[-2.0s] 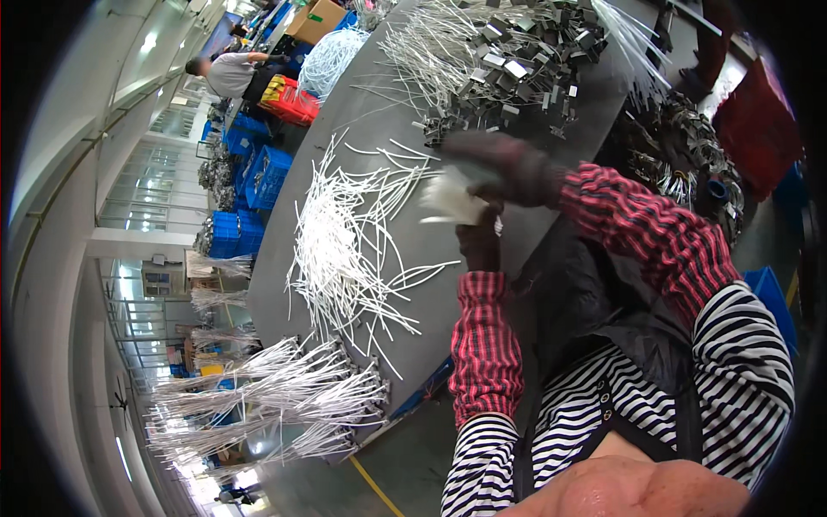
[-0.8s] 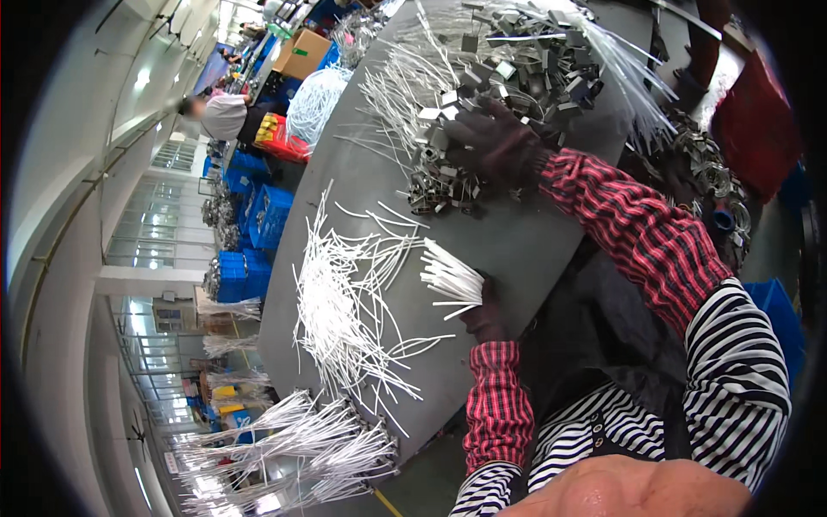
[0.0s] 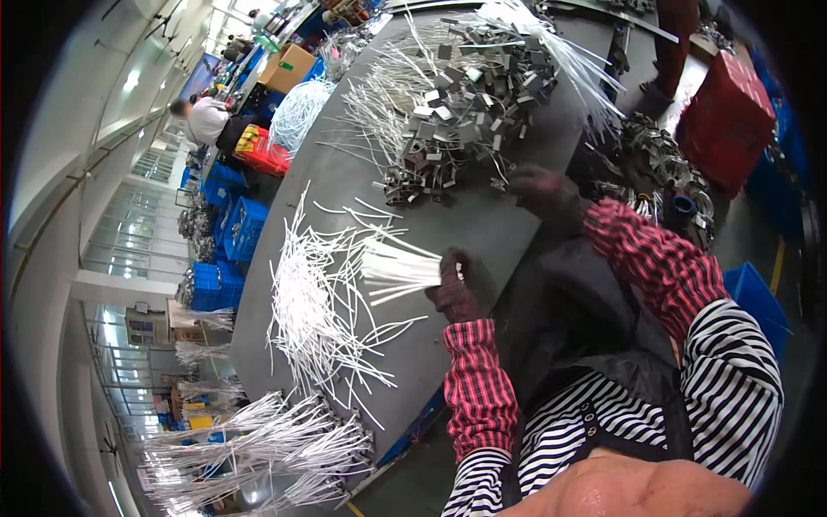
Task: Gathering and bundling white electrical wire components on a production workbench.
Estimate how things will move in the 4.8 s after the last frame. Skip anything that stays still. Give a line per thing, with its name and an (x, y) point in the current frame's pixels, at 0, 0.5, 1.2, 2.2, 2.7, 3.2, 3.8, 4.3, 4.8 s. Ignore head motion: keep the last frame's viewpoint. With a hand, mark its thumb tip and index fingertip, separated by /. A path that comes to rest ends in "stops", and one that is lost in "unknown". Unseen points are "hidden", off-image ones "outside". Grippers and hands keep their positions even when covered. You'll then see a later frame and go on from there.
bundle of white sleeves: (411, 269) (475, 191) (444, 249) (446, 247) (428, 249) (458, 212) (436, 237) (466, 233) (403, 257)
thin wire with metal clip: (476, 149) (528, 201) (608, 276) (422, 230) hidden hidden hidden hidden hidden
thin wire with metal clip: hidden hidden hidden hidden (463, 161) (547, 242) (609, 269) (472, 220) (392, 222)
left hand: (459, 256)/(458, 253) (516, 180)/(523, 189) (469, 233)/(482, 227) (490, 248)/(476, 244) (474, 244)/(476, 241) (499, 194)/(510, 202) (461, 217)/(473, 213) (504, 228)/(515, 227) (437, 256)/(439, 263)
right hand: (520, 201)/(510, 188) (573, 267)/(575, 258) (712, 329)/(710, 325) (496, 257)/(485, 225) (514, 197)/(498, 186) (619, 313)/(616, 301) (710, 329)/(709, 322) (597, 262)/(593, 232) (500, 205)/(495, 183)

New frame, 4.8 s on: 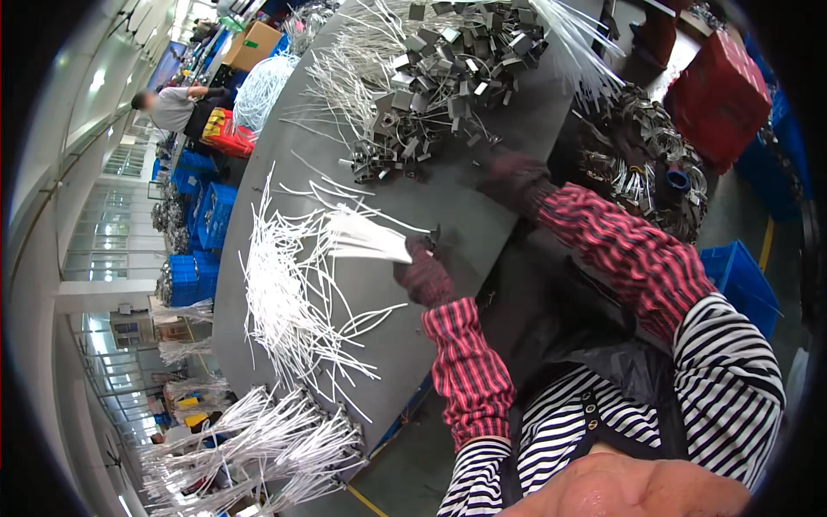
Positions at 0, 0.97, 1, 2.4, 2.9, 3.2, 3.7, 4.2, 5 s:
bundle of white sleeves: (377, 240) (471, 199) (466, 200) (372, 248) (432, 170) (445, 164) (434, 210) (453, 213) (432, 217)
thin wire with metal clip: (362, 203) (367, 227) (367, 227) hidden hidden hidden hidden hidden hidden
thin wire with metal clip: hidden hidden hidden (456, 114) (520, 210) (585, 230) (611, 260) (517, 219) hidden
left hand: (414, 237)/(417, 244) (501, 180)/(518, 179) (497, 184)/(514, 182) (423, 237)/(415, 228) (485, 159)/(496, 167) (498, 152)/(494, 149) (468, 191)/(485, 192) (504, 213)/(520, 212) (485, 225)/(486, 214)
right hand: (482, 179)/(476, 154) (706, 307)/(707, 296) (711, 312)/(711, 301) (497, 155)/(486, 143) (568, 291)/(563, 270) (689, 312)/(687, 310) (717, 321)/(713, 319) (637, 270)/(625, 243) (502, 219)/(494, 212)

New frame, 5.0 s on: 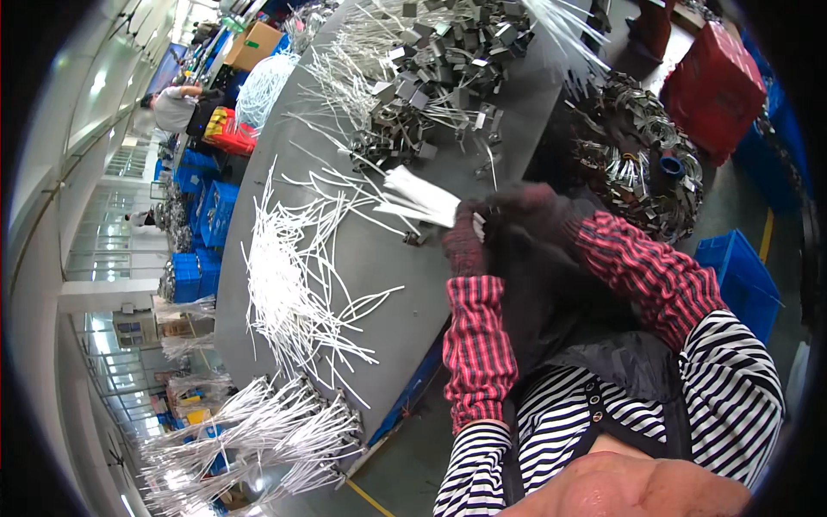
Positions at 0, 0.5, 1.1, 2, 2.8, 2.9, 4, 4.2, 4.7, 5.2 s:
bundle of white sleeves: (426, 200) (450, 162) (435, 199) (373, 226) (449, 174) (449, 180) (413, 192) (406, 150) (447, 175) (450, 187)
thin wire with metal clip: (488, 155) (567, 212) (607, 250) (398, 186) hidden hidden hidden hidden hidden hidden
thin wire with metal clip: hidden hidden hidden hidden hidden hidden (431, 117) (447, 127) (486, 168) (619, 235)
left hand: (478, 207)/(478, 198) (489, 150)/(501, 150) (476, 184)/(488, 182) (412, 217)/(421, 212) (505, 189)/(491, 176) (511, 193)/(496, 174) (470, 176)/(478, 171) (467, 154)/(467, 152) (490, 169)/(507, 174) (490, 172)/(499, 169)
right hand: (495, 202)/(488, 196) (681, 273)/(679, 261) (715, 304)/(714, 297) (462, 140)/(450, 131) (510, 175)/(489, 140) (519, 152)/(506, 112) (486, 164)/(475, 157) (509, 181)/(494, 173) (555, 249)/(544, 228) (713, 301)/(712, 295)

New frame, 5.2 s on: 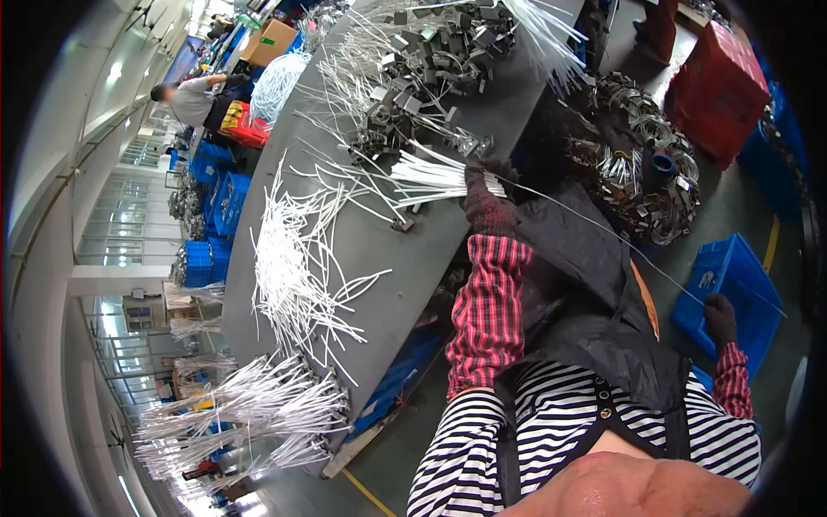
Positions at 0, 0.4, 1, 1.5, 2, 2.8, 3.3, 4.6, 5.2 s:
bundle of white sleeves: (435, 178) (410, 193) (353, 228) (350, 226) (400, 202) (377, 181) (416, 165) (437, 188) (374, 209)
thin wire with metal clip: (601, 227) (596, 217) (533, 203) (536, 206) (508, 208) (385, 165) hidden hidden hidden
thin wire with metal clip: hidden hidden hidden hidden hidden hidden (440, 138) (410, 162) (384, 168)
left hand: (472, 165)/(482, 162) (448, 181)/(461, 174) (378, 205)/(389, 199) (383, 201)/(394, 197) (453, 192)/(453, 197) (411, 194)/(413, 206) (470, 183)/(463, 169) (488, 189)/(494, 182) (407, 200)/(417, 200)
right hand: (706, 303)/(706, 297) (688, 291)/(687, 287) (671, 268)/(672, 261) (675, 272)/(673, 267) (633, 260)/(630, 254) (469, 196)/(447, 172) (501, 208)/(482, 195) (553, 218)/(546, 183) (490, 150)/(463, 136)

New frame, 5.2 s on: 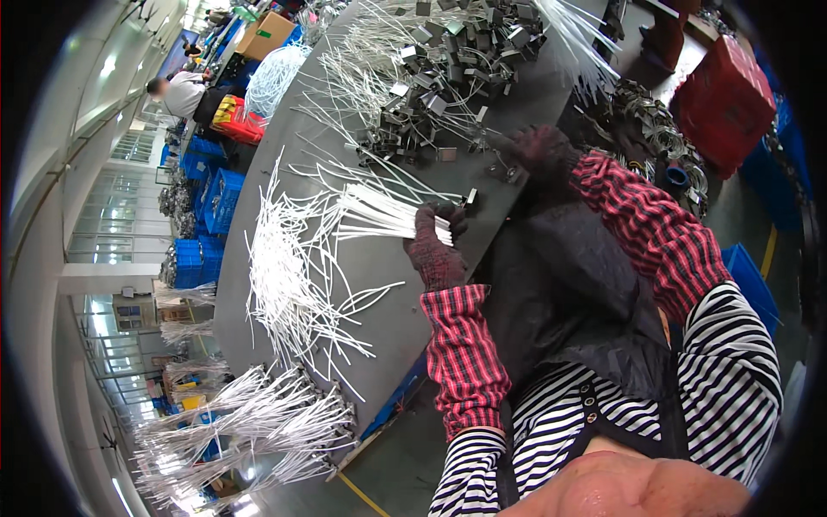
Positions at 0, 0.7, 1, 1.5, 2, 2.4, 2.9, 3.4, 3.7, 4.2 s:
bundle of white sleeves: (388, 217) (477, 183) (443, 163) (454, 176) (424, 195) (451, 192) (362, 221) (448, 168) (440, 167) (419, 191)
thin wire with metal clip: hidden (460, 122) (467, 144) (569, 222) (610, 242) (526, 208) (398, 175) hidden hidden hidden
thin wire with metal clip: hidden hidden hidden hidden hidden hidden hidden (479, 155) (549, 209) (606, 239)
left hand: (425, 209)/(436, 209) (530, 220)/(516, 202) (500, 168)/(504, 168) (489, 164)/(504, 165) (459, 175)/(471, 169) (509, 191)/(520, 194) (403, 216)/(411, 217) (498, 166)/(506, 173) (481, 155)/(496, 160) (465, 171)/(478, 171)
right hand: (513, 157)/(485, 141) (519, 180)/(501, 150) (526, 214)/(517, 202) (685, 283)/(686, 273) (716, 308)/(715, 299) (643, 264)/(639, 237) (516, 168)/(501, 141) (538, 239)/(525, 220) (660, 290)/(660, 280) (708, 312)/(707, 307)

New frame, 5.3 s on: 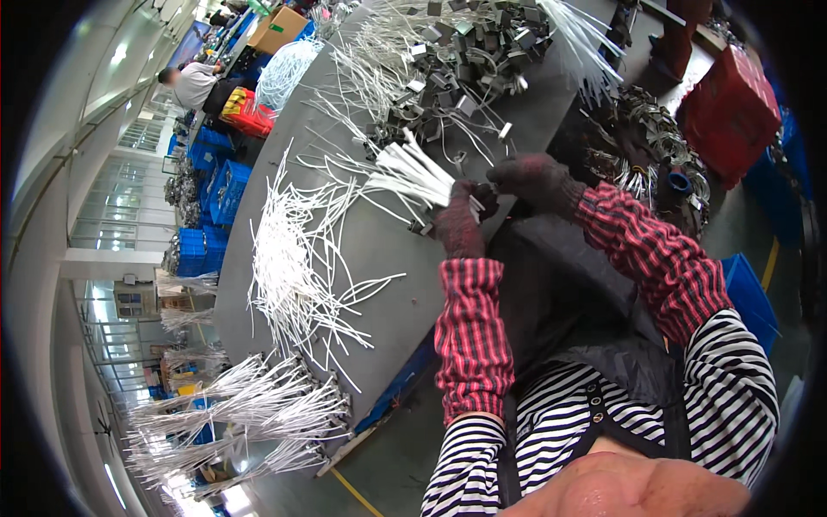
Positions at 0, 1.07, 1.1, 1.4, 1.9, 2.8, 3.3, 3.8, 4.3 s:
bundle of white sleeves: (420, 176) (422, 198) (419, 202) (419, 229) (464, 226) (457, 169) (436, 196) (422, 196) (446, 195)
thin wire with metal clip: hidden hidden hidden hidden (492, 155) (568, 219) (608, 254) (599, 252) (401, 170)
left hand: (470, 183)/(477, 190) (481, 191)/(477, 187) (476, 192)/(476, 188) (472, 219)/(470, 209) (505, 213)/(520, 205) (498, 163)/(507, 165) (469, 188)/(485, 182) (457, 188)/(475, 182) (497, 194)/(498, 196)
right hand: (500, 184)/(491, 177) (522, 236)/(508, 217) (521, 236)/(507, 215) (506, 202)/(503, 170) (517, 237)/(519, 215) (649, 334)/(654, 323) (705, 329)/(705, 320) (701, 327)/(699, 318) (520, 219)/(515, 176)

